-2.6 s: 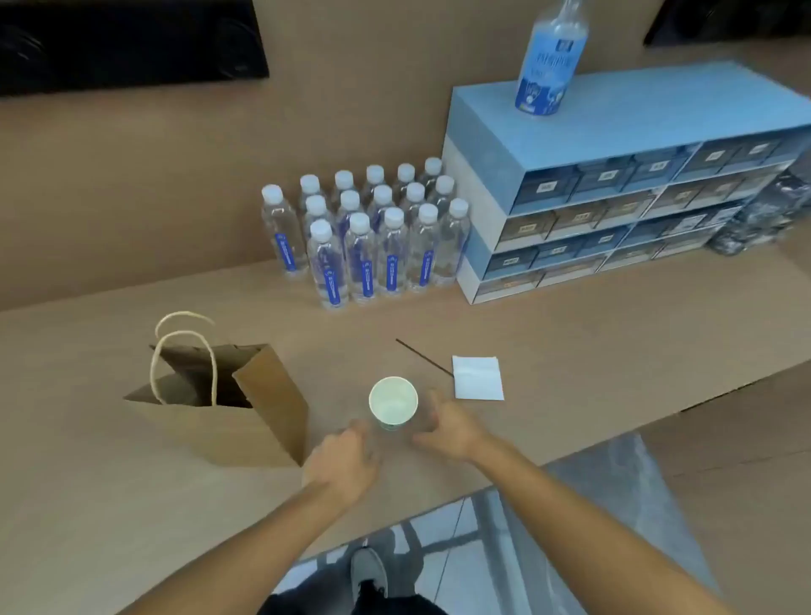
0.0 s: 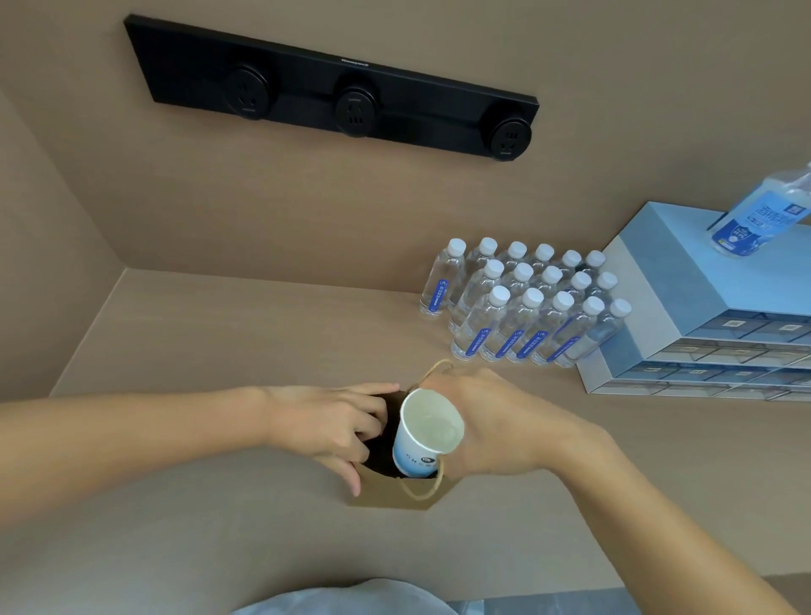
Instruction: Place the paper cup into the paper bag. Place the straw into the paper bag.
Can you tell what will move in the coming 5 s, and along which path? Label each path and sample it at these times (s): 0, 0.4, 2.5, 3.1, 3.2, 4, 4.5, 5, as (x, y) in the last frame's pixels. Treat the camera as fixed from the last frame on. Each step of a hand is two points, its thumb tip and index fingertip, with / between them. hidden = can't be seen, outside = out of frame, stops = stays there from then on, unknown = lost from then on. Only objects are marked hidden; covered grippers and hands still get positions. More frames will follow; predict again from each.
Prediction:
white and blue paper cup: (426, 434) (401, 421) hidden (381, 453) stops
brown paper bag: hidden (409, 460) (407, 450) (407, 440) (408, 442) (404, 431) stops
thin dark straw: (526, 420) (526, 420) (526, 420) (526, 420) (526, 420) (536, 433) (532, 450) (511, 436)
right hand: (436, 469)/(430, 421) (402, 452)/(429, 425) (369, 445)/(378, 450) (482, 482)/(419, 460) (516, 501)/(462, 456) (543, 437)/(549, 429) (524, 431)/(525, 434) (516, 439)/(514, 436)

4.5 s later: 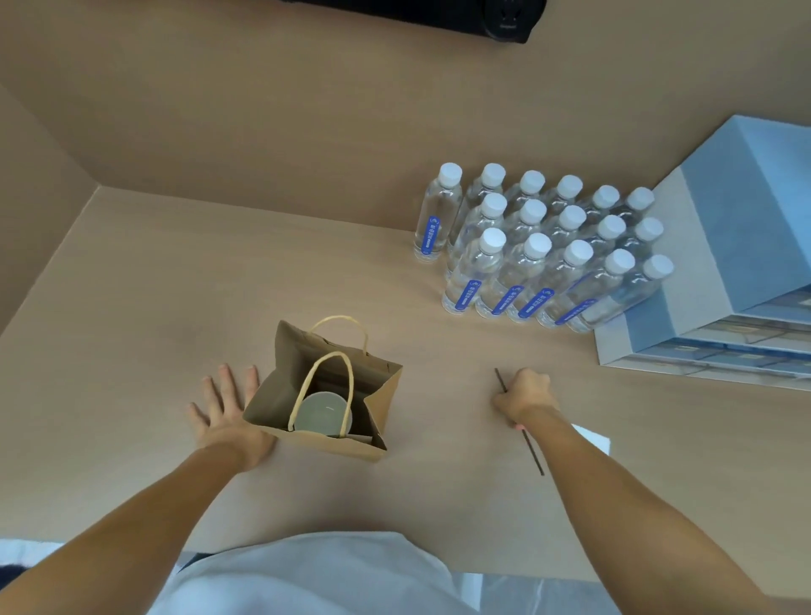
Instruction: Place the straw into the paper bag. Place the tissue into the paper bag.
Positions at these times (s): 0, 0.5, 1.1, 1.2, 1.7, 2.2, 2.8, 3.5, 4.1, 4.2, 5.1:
thin dark straw: (520, 421) (497, 404) (488, 429) (467, 405) (383, 322) (345, 384) hidden hidden hidden hidden hidden
white tissue: (590, 443) (590, 443) (590, 443) (590, 443) (590, 443) (590, 443) (590, 443) (555, 438) (370, 357) (340, 363) (310, 395)
left hand: (278, 413)/(247, 371) (275, 416)/(253, 375) (277, 417)/(245, 370) (277, 417)/(240, 369) (274, 411)/(230, 367) (274, 413)/(237, 369) (280, 410)/(243, 369) (280, 412)/(249, 372) (282, 405)/(248, 369) (279, 406)/(247, 367) (281, 402)/(242, 367)
right hand: (507, 402)/(508, 406) (496, 410)/(495, 405) (475, 400)/(484, 401) (470, 379)/(467, 369) (391, 311)/(379, 309) (367, 347)/(356, 339) (489, 348)/(484, 330) (567, 455)/(557, 440) (393, 364)/(385, 340) (369, 360)/(357, 346) (332, 378)/(347, 380)

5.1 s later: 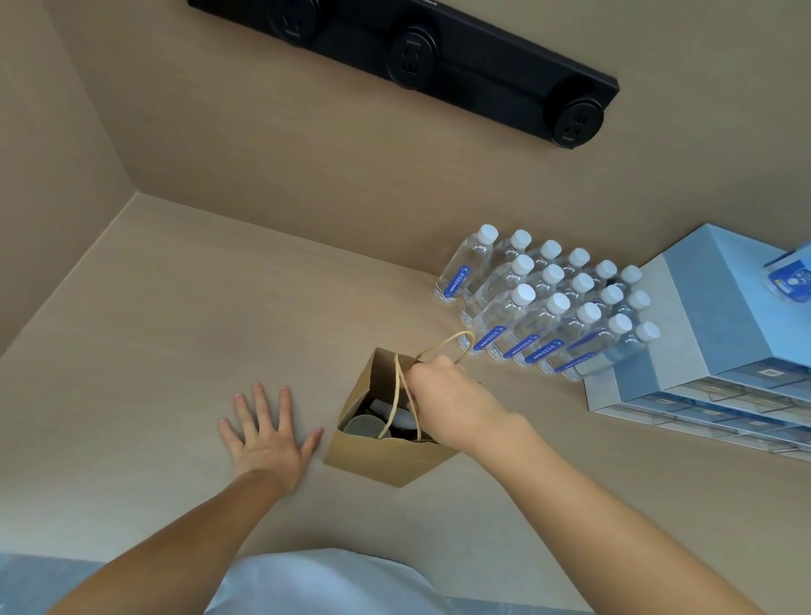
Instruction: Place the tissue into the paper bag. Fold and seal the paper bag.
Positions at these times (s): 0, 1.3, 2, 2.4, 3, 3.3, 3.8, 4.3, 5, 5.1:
brown paper bag: (390, 427) (391, 445) (375, 442) (370, 439) (368, 434) (370, 433) (360, 371) (366, 285) (344, 240) (343, 239)
left hand: (314, 423)/(278, 385) (335, 416)/(368, 427) (363, 418)/(361, 412) (361, 419)/(362, 411) (353, 427)/(355, 419) (354, 417)/(349, 423) (343, 353)/(333, 356) (358, 250)/(353, 254) (341, 206)/(343, 211) (337, 205)/(335, 212)
right hand: (401, 401)/(418, 404) (459, 445)/(439, 442) (430, 439)/(429, 442) (391, 424)/(390, 415) (391, 438)/(392, 430) (391, 431)/(390, 426) (384, 365)/(388, 370) (395, 260)/(405, 279) (394, 223)/(385, 228) (395, 226)/(385, 233)

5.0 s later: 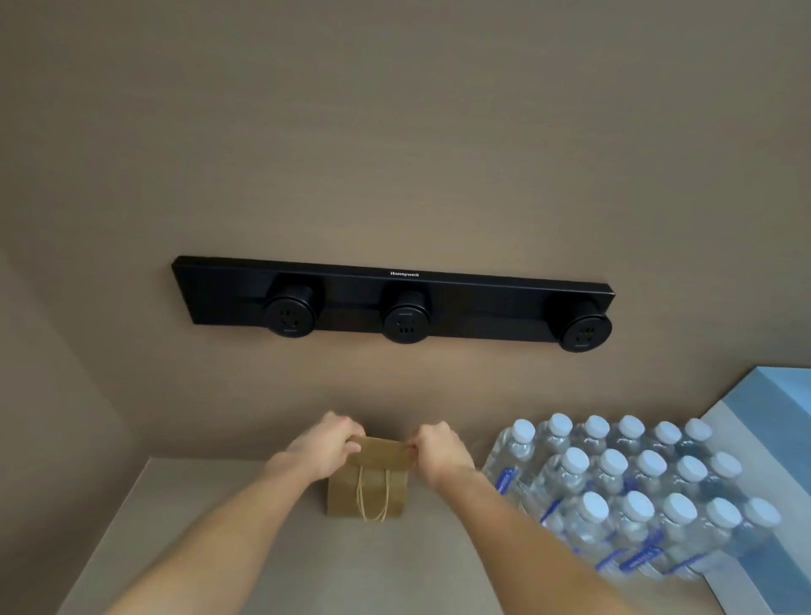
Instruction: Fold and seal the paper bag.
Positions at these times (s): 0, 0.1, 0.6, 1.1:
left hand: (360, 441)/(363, 443) (355, 440)/(354, 446) (356, 448)/(349, 441) (355, 438)/(346, 432)

